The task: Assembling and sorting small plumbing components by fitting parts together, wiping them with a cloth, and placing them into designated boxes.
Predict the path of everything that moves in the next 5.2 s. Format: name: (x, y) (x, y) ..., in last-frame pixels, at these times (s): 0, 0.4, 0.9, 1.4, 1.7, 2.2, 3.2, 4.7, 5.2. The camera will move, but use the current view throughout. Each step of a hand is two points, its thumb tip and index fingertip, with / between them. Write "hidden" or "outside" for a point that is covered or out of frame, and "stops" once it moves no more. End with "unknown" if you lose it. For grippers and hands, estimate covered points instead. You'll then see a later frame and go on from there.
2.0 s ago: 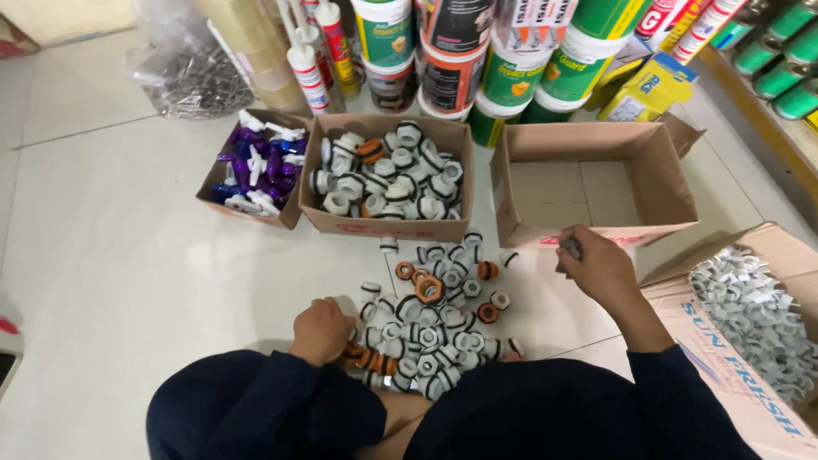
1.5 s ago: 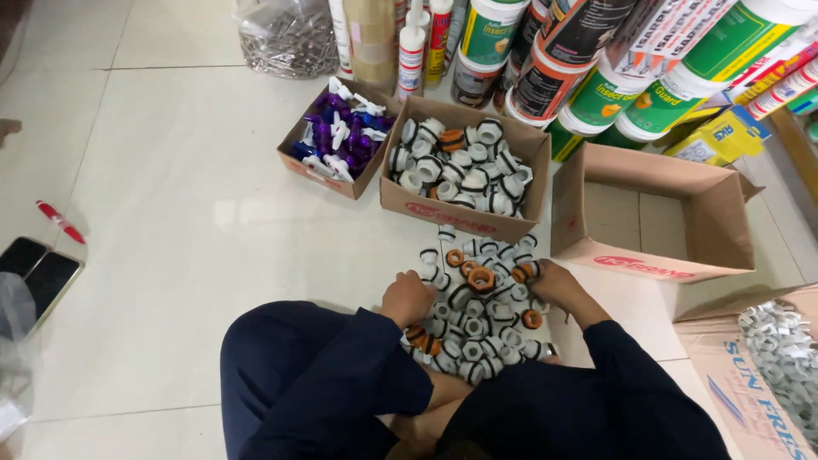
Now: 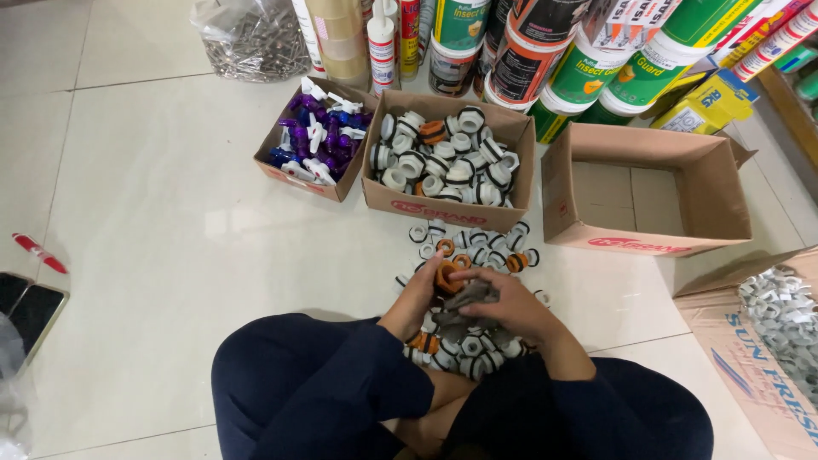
grey wiping cloth: (468, 304) (439, 265) (439, 300) (463, 283) (466, 264) (464, 284) (431, 263) (567, 249) (455, 260)
large orange tank fitting: (449, 276) (427, 274) (437, 276) (450, 277) (448, 285) (431, 261) (427, 249) (472, 141) (472, 141)
left hand: (444, 247)/(451, 264) (424, 244)/(438, 260) (443, 258)/(440, 270) (454, 262)/(465, 278) (447, 254)/(460, 278) (407, 244)/(425, 253) (418, 237)/(455, 257) (450, 287)/(441, 277) (421, 250)/(432, 264)
right hand: (456, 312)/(451, 275) (437, 298)/(429, 274) (439, 314)/(429, 291) (441, 290)/(457, 281) (465, 268)/(469, 271) (460, 271)/(465, 270) (428, 302)/(416, 284) (583, 219)/(577, 220) (435, 301)/(432, 268)

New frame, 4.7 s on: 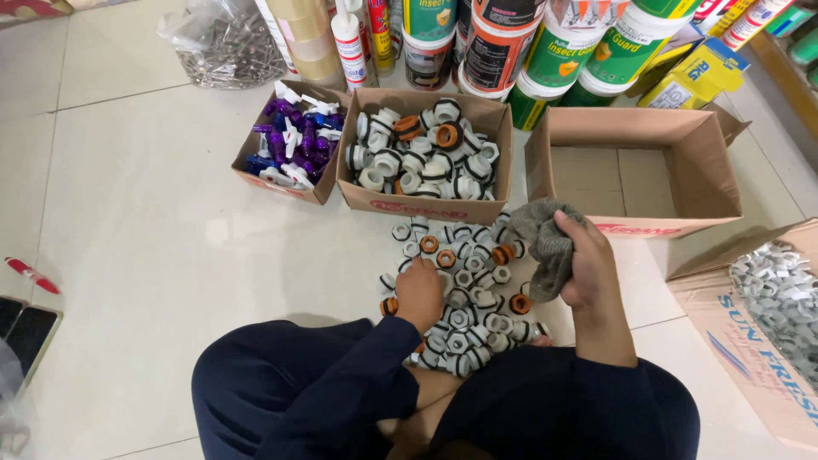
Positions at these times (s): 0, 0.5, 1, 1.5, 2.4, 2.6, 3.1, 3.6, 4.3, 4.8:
grey wiping cloth: (546, 243) (433, 260) (451, 296) (454, 270) (441, 295) (452, 319) (449, 265) (551, 245) (521, 262) (460, 261)
large white tank fitting: (412, 267) (412, 265) (419, 242) (429, 275) (428, 274) (429, 263) (430, 262) (399, 184) hidden hidden
left hand: (438, 286)/(428, 277) (401, 252)/(415, 265) (416, 243)/(409, 237) (414, 250)/(430, 264) (422, 252)/(420, 259) (441, 263)/(431, 250) (418, 252)/(425, 252) (424, 185)/(407, 184) (405, 290)/(397, 283) (429, 258)/(435, 275)
right hand: (559, 211)/(555, 212) (416, 303)/(410, 270) (458, 264)/(448, 268) (463, 253)/(463, 245) (426, 298)/(424, 296) (438, 291)/(431, 282) (442, 267)/(444, 291) (561, 213)/(551, 237) (528, 214)/(522, 237) (461, 245)/(462, 261)

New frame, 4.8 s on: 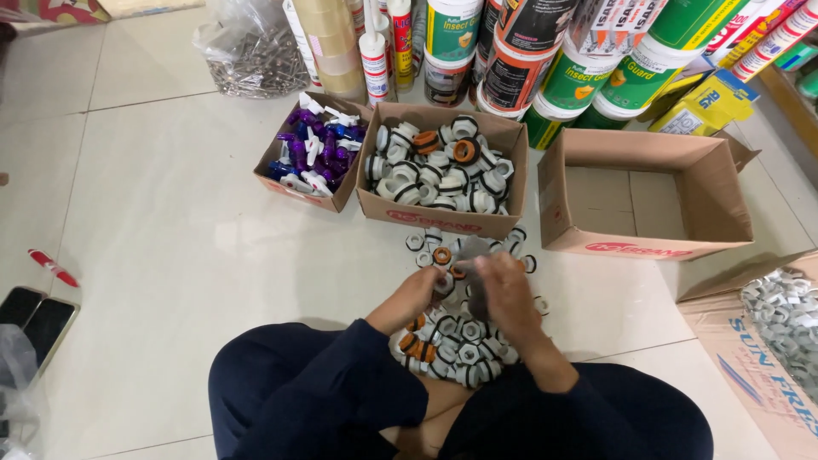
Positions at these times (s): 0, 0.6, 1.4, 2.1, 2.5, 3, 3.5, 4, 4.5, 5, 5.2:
grey wiping cloth: (474, 271) (459, 309) (453, 297) (556, 261) (549, 262) (457, 282) (441, 283) (449, 290) (441, 278) (497, 262) (552, 262)
white fitting with black washer: (442, 282) (449, 271) (440, 260) (435, 190) (428, 189) stops
white fitting with black washer: hidden hidden hidden hidden (423, 297) (438, 277) (425, 266) (439, 264) (431, 271) (440, 245) (448, 195)
left hand: (442, 267)/(447, 284) (453, 283)/(441, 271) (447, 270)/(424, 255) (456, 199)/(425, 188) (440, 330)/(436, 305) (430, 270)/(450, 298) (417, 255)/(435, 261) (453, 273)/(438, 250) (425, 255)/(444, 288) (433, 218)/(443, 243) (439, 177)/(441, 196)
right hand: (477, 255)/(476, 271) (465, 268)/(453, 269) (474, 260)/(461, 259) (582, 220)/(571, 227) (571, 215)/(558, 237) (454, 265)/(453, 273) (433, 291)/(436, 279) (460, 270)/(453, 289) (440, 284)/(444, 275) (489, 255)/(506, 256) (543, 234)/(553, 237)

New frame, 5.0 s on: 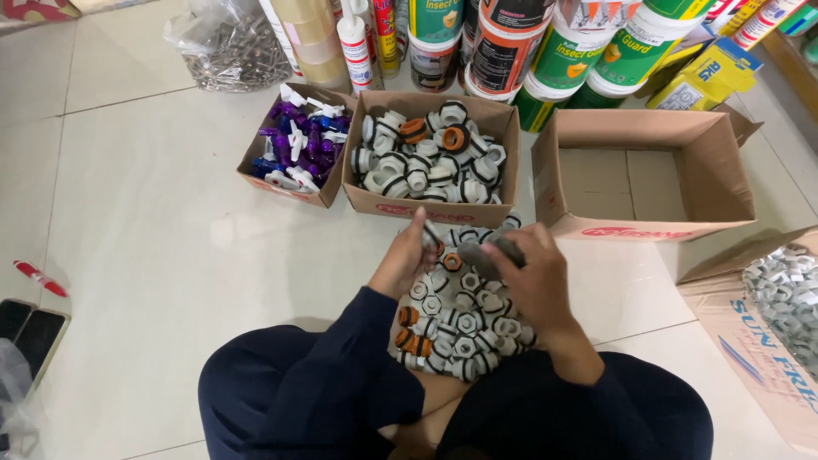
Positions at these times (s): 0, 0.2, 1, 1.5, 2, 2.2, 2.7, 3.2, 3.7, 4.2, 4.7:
grey wiping cloth: (489, 254) (546, 252) (597, 242) (577, 241) (437, 257) (423, 268) (454, 256) (468, 250) (450, 263) (463, 255) (585, 227)
white fitting with black washer: (431, 238) (438, 185) hidden hidden hidden hidden hidden hidden hidden hidden hidden
white fitting with black washer: hidden hidden hidden (512, 274) (428, 273) (424, 285) (440, 268) (436, 262) (442, 272) (444, 255) (479, 186)
left hand: (422, 210)/(435, 235) (426, 167)/(431, 186) (562, 344)/(558, 331) (535, 314)/(530, 306) (436, 247)/(455, 278) (429, 258)/(444, 285) (450, 280)/(441, 254) (431, 256)/(426, 261) (434, 264)/(452, 273) (457, 265)/(439, 251) (495, 187)/(475, 168)
right hand: (481, 248)/(498, 247) (535, 224)/(547, 226) (613, 202)/(612, 208) (588, 204)/(588, 209) (437, 276)/(430, 249) (426, 276)/(423, 261) (448, 260)/(446, 246) (481, 246)/(478, 234) (449, 263)/(452, 257) (458, 252)/(464, 243) (612, 213)/(609, 211)

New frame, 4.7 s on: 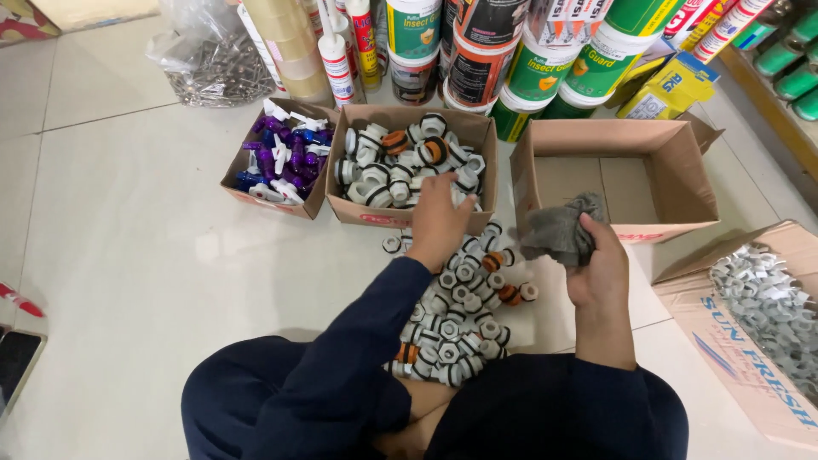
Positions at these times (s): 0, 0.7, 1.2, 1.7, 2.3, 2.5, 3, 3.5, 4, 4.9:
grey wiping cloth: (560, 231) (546, 226) (474, 252) (435, 275) (431, 274) (440, 263) (480, 249) (552, 232) (536, 240) (455, 275)
white fitting with black washer: hidden hidden (421, 271) (420, 281) (413, 279) (420, 273) (433, 237) hidden hidden hidden
white fitting with black washer: hidden hidden hidden hidden hidden hidden hidden hidden (505, 308) (441, 282)
left hand: (473, 195)/(453, 177) (505, 317)/(509, 303) (427, 269)/(426, 268) (413, 266)/(429, 267) (423, 289)/(415, 264) (428, 282)/(422, 257) (429, 229)/(450, 247) (515, 285)/(507, 274) (503, 315)/(498, 304) (451, 297)/(437, 275)
right hand: (584, 217)/(582, 215) (567, 212)/(562, 211) (489, 232)/(488, 228) (426, 283)/(441, 272) (427, 286)/(426, 261) (428, 270)/(428, 253) (485, 240)/(488, 233) (565, 206)/(566, 205) (549, 214)/(549, 208) (469, 246)/(453, 252)

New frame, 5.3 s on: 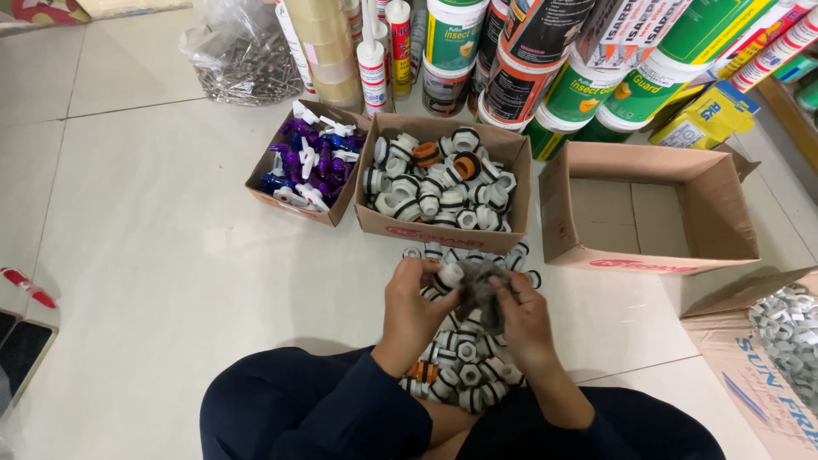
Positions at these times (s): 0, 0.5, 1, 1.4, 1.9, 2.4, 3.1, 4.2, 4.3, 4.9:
grey wiping cloth: (482, 291) (458, 306) (473, 302) (475, 288) (492, 298) (595, 271) (548, 255) (477, 284) (479, 284) (459, 304)
white fitting with black washer: (449, 276) (448, 305) (460, 284) (459, 276) (454, 288) (502, 194) (510, 182) stops
small orange tank fitting: (530, 326) (530, 326) (530, 326) (530, 326) (530, 326) (530, 326) (527, 318) (460, 302) (461, 300) (431, 267)
left hand: (458, 288)/(439, 270) (449, 278)/(454, 291) (478, 289)/(466, 268) (449, 274)/(449, 273) (443, 264)/(457, 283) (500, 186)/(482, 195) (531, 326)/(517, 314) (475, 306)/(461, 285) (475, 306)/(463, 283) (421, 256)/(436, 264)
right hand: (497, 280)/(490, 270) (465, 290)/(459, 278) (491, 274)/(467, 265) (480, 290)/(472, 270) (516, 293)/(493, 288) (627, 237)/(606, 246) (577, 246)/(560, 242) (479, 283)/(482, 285) (485, 279)/(485, 283) (470, 307)/(468, 289)

